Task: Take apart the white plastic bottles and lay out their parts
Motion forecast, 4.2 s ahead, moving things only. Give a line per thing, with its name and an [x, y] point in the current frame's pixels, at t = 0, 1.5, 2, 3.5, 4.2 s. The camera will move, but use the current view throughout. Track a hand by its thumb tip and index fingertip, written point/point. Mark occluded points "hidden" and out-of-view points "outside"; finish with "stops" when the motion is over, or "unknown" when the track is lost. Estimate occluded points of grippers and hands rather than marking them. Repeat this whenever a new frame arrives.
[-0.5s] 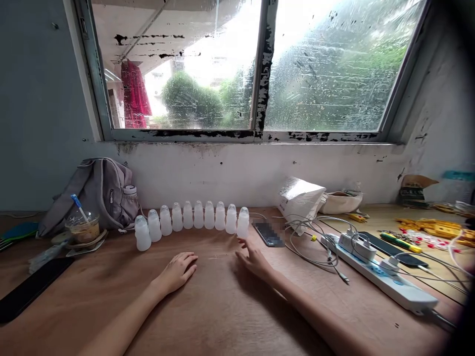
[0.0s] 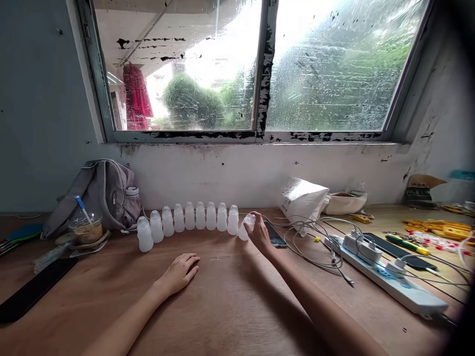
white plastic baby bottle: [246, 228] [188, 245] [189, 246] [207, 268] [199, 262]
clear dome bottle cap: [251, 219] [252, 240] [253, 242] [243, 244] [243, 244]
white screw ring: hidden [198, 234] [198, 233] [222, 261] [215, 250]
clear silicone nipple: hidden [202, 229] [203, 229] hidden [221, 246]
left hand: [197, 267]/[201, 260] [184, 242]/[186, 252] [184, 243]/[185, 253] [210, 278]/[205, 268] [194, 250]/[204, 269]
right hand: [246, 223]/[250, 211] [251, 244]/[248, 234] [254, 245]/[250, 233] [223, 254]/[222, 261] [230, 249]/[231, 255]

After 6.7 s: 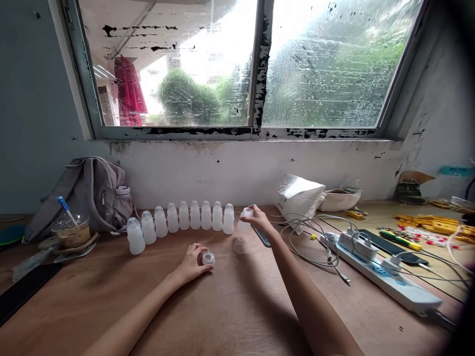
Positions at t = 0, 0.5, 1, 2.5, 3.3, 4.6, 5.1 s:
white plastic baby bottle: [246, 219] [240, 226] [238, 224] stops
white plastic baby bottle: [229, 221] [229, 221] [229, 221] [229, 221] [229, 221] [199, 245] [197, 268]
clear dome bottle cap: [229, 208] [229, 208] [229, 208] [229, 208] [229, 208] [205, 222] [200, 237]
white screw ring: [208, 259] [204, 256] [196, 249] [173, 249] stops
clear silicone nipple: [209, 254] [204, 253] [202, 245] stops
left hand: [212, 268]/[209, 252] [206, 262]/[205, 251] [199, 254]/[199, 239] [177, 250]/[176, 244] [175, 251]/[178, 241] [203, 254]/[195, 235] [209, 254]/[208, 258]
right hand: [242, 218]/[247, 210] [237, 225]/[240, 215] [211, 223]/[212, 223] [204, 250]/[202, 242] [235, 231]/[232, 230] [203, 223]/[203, 216] [195, 232]/[196, 232]

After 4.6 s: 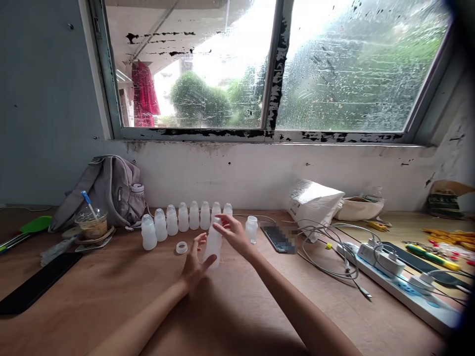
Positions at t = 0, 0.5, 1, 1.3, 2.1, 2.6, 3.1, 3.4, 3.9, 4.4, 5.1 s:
white plastic baby bottle: [214, 244] [211, 267] [209, 262] [209, 263] [208, 263] [210, 263] [211, 265] [210, 265] [211, 265] [221, 280] [204, 277]
clear dome bottle cap: [217, 222] [212, 237] [211, 234] [212, 234] [211, 232] [237, 237] [242, 244] stops
white screw ring: hidden hidden hidden hidden hidden [210, 244] [210, 244] [210, 245] [212, 245] [227, 263] [215, 251]
clear silicone nipple: hidden hidden hidden hidden hidden [210, 235] [210, 235] [211, 236] [212, 236] [215, 238] [220, 242]
left hand: [214, 254]/[206, 235] [220, 254]/[219, 259] [220, 254]/[219, 257] [219, 255]/[219, 253] [219, 255]/[217, 249] [219, 253]/[217, 254] [219, 254]/[217, 254] [219, 255]/[216, 253] [223, 263]/[218, 255] [228, 291]/[231, 271] [206, 273]/[218, 276]
right hand: [215, 223]/[215, 217] [207, 232]/[207, 232] [206, 231]/[207, 232] [208, 231]/[208, 231] [207, 227]/[207, 227] [234, 234]/[233, 235] [237, 244]/[237, 240] [240, 245]/[239, 240] [236, 246]/[233, 241] [220, 259]/[228, 264] [226, 255]/[224, 245]

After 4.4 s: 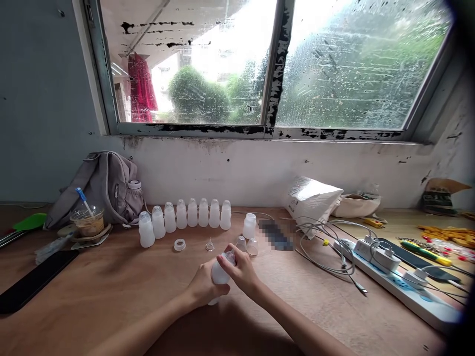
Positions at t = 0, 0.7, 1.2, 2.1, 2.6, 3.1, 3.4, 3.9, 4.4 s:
white plastic baby bottle: [219, 278] [201, 274] [202, 277] [201, 261] [206, 253] [206, 248] [212, 235] [235, 220] [236, 224]
white screw ring: [226, 260] [214, 249] [218, 258] [226, 256] [224, 265] [224, 265] [224, 265] [226, 267] [225, 270]
clear silicone nipple: [213, 236] [218, 240] [224, 253] [230, 253] [224, 261] [224, 261] [224, 261] [227, 263] [225, 265]
left hand: [227, 288]/[229, 269] [204, 271]/[216, 273] [209, 253]/[218, 276] [203, 243]/[213, 252] [212, 255]/[206, 238] [208, 246]/[208, 240] [208, 250]/[207, 240] [225, 284]/[228, 262] [223, 276]/[227, 264]
right hand: [218, 256]/[227, 262] [225, 253]/[222, 242] [229, 242]/[230, 248] [229, 246]/[231, 250] [219, 242]/[217, 233] [211, 230]/[211, 231] [221, 222]/[221, 223] [236, 213]/[236, 213] [239, 215]/[238, 215]

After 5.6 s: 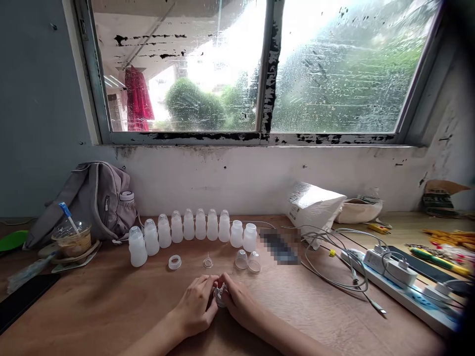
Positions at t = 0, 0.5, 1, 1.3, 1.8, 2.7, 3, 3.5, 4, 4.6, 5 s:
white plastic baby bottle: [224, 226] [224, 226] [224, 226] [224, 226] [224, 226] [224, 226] [224, 226] [224, 226] [224, 226] [218, 233] [213, 236]
clear dome bottle cap: [224, 214] [224, 214] [224, 214] [224, 214] [224, 214] [224, 214] [224, 214] [224, 214] [224, 214] [220, 219] [217, 223]
white screw ring: [220, 296] [217, 296] [218, 299] [218, 295] [190, 267] [184, 261] [184, 259] [182, 261] [180, 259] stops
clear silicone nipple: [220, 292] [221, 290] [222, 294] [225, 283] [216, 278] [216, 259] [215, 260] [214, 261] [210, 259] stops
left hand: [216, 300]/[224, 285] [224, 305]/[224, 289] [221, 307]/[225, 288] [219, 303]/[220, 286] [192, 271]/[190, 261] [186, 265]/[188, 257] [183, 264]/[186, 252] [182, 263]/[185, 251] [180, 263]/[184, 251] [181, 263]/[183, 250] [186, 260]/[188, 244]
right hand: [225, 291]/[219, 288] [228, 291]/[221, 286] [230, 290]/[225, 285] [230, 287]/[225, 280] [223, 283]/[219, 278] [220, 260]/[218, 256] [219, 262]/[216, 257] [218, 262]/[214, 257] [210, 260]/[208, 251] [223, 221]/[223, 207] [220, 225]/[220, 218]

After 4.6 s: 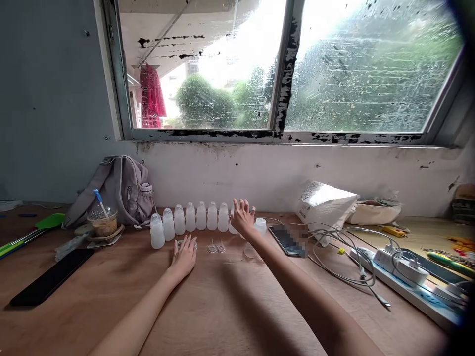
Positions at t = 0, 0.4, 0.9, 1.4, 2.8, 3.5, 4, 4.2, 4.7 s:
white plastic baby bottle: [233, 221] [231, 222] [218, 239] [214, 268] [219, 275] [210, 260] [207, 268] [205, 263] [208, 271]
clear dome bottle cap: [233, 211] [230, 214] [226, 218] [216, 239] [238, 246] [239, 247] stops
white screw ring with nipple: hidden hidden hidden hidden [224, 252] [214, 242] [212, 241] [209, 238] [217, 246]
left hand: [195, 248]/[197, 238] [200, 245]/[202, 232] [219, 255]/[211, 235] [226, 262]/[222, 258] [234, 270]/[229, 262] [222, 258]/[216, 247] [214, 258]/[220, 257] [211, 258]/[218, 254] [219, 266]/[224, 262]
right hand: [234, 214]/[235, 201] [231, 217]/[232, 211] [223, 220]/[224, 215] [210, 229]/[212, 238] [231, 247]/[235, 244] [205, 247]/[217, 246] [208, 239]/[207, 240] [221, 237]/[220, 229] [218, 233]/[222, 238]

